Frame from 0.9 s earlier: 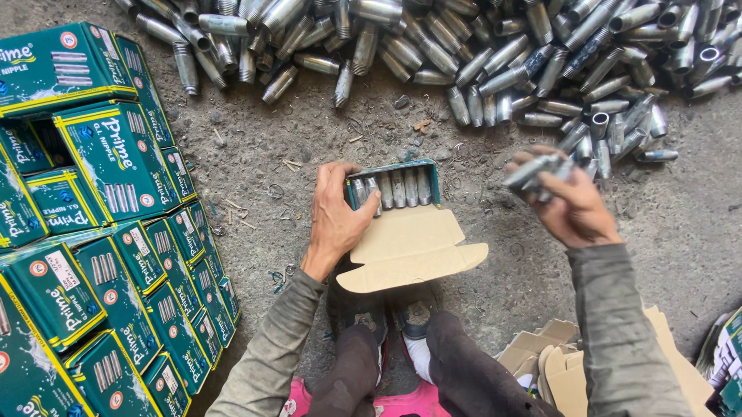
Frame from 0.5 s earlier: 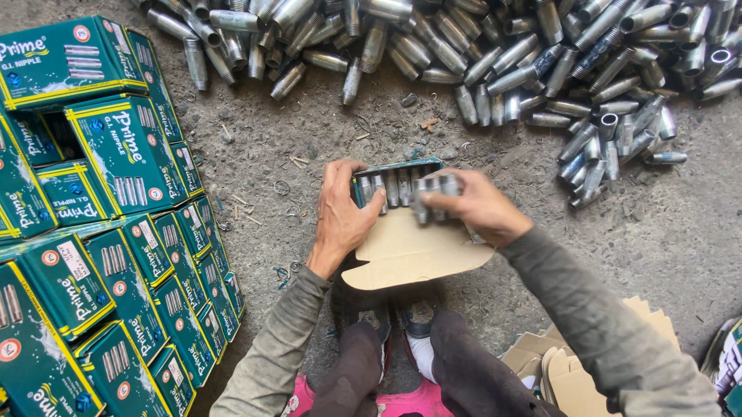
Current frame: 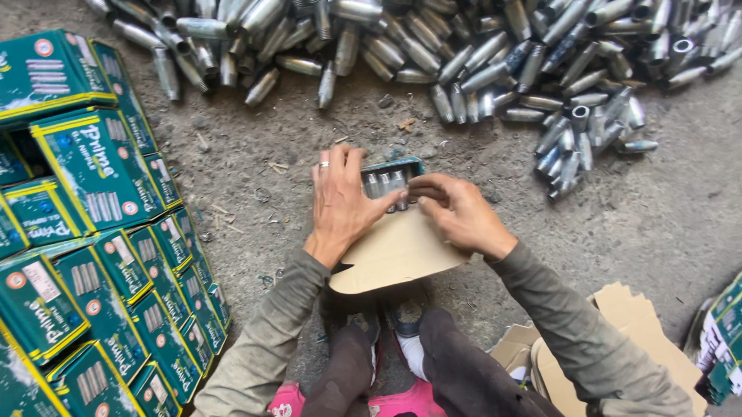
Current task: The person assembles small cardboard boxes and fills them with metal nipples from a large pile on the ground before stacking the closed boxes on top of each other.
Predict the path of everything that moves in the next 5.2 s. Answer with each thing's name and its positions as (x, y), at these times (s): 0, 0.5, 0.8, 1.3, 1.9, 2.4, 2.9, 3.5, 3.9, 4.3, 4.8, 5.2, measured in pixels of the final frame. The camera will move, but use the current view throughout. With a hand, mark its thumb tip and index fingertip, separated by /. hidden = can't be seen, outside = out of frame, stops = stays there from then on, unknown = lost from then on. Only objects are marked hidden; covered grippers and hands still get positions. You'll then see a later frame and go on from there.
small teal Prime cardboard box: (385, 199) (383, 198) (382, 203) (374, 194) (369, 189) (369, 183) (371, 200) (365, 193) stops
handful of metal nipples: (387, 189) (383, 193) (383, 193) (368, 190) (361, 185) hidden hidden hidden hidden hidden hidden hidden
single metal nipple: hidden (574, 143) (446, 188) (407, 183) (400, 179) hidden hidden hidden hidden hidden hidden hidden
left hand: (401, 193)/(365, 156) (371, 181)/(352, 163) (332, 225)/(326, 178) (357, 225)/(338, 168) (349, 226)/(314, 187) (328, 184)/(324, 185) (341, 229)/(336, 213) (340, 205)/(300, 170) (348, 221)/(320, 169) (337, 223)/(328, 176) (329, 215)/(325, 172) (331, 188)/(329, 179)
right hand: (421, 199)/(410, 177) (579, 144)/(590, 141) (445, 172)/(437, 159) (415, 210)/(414, 145) (408, 211)/(425, 161) (416, 176)/(420, 175) (417, 219)/(410, 194) (393, 194)/(420, 160) (402, 216)/(411, 167) (409, 215)/(404, 174) (412, 207)/(401, 172) (407, 181)/(407, 170)

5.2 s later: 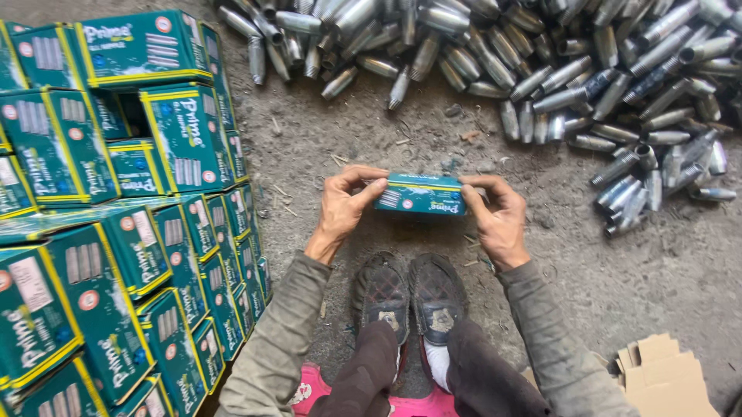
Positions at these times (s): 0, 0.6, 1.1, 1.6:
small teal Prime cardboard box: (421, 196) (390, 194) (141, 168) (147, 178)
left hand: (387, 184)/(386, 175) (374, 188)/(339, 139) (362, 237)/(359, 233) (394, 243)/(391, 237)
right hand: (462, 189)/(464, 178) (418, 216)/(414, 164) (192, 191)/(148, 128) (233, 166)/(146, 141)

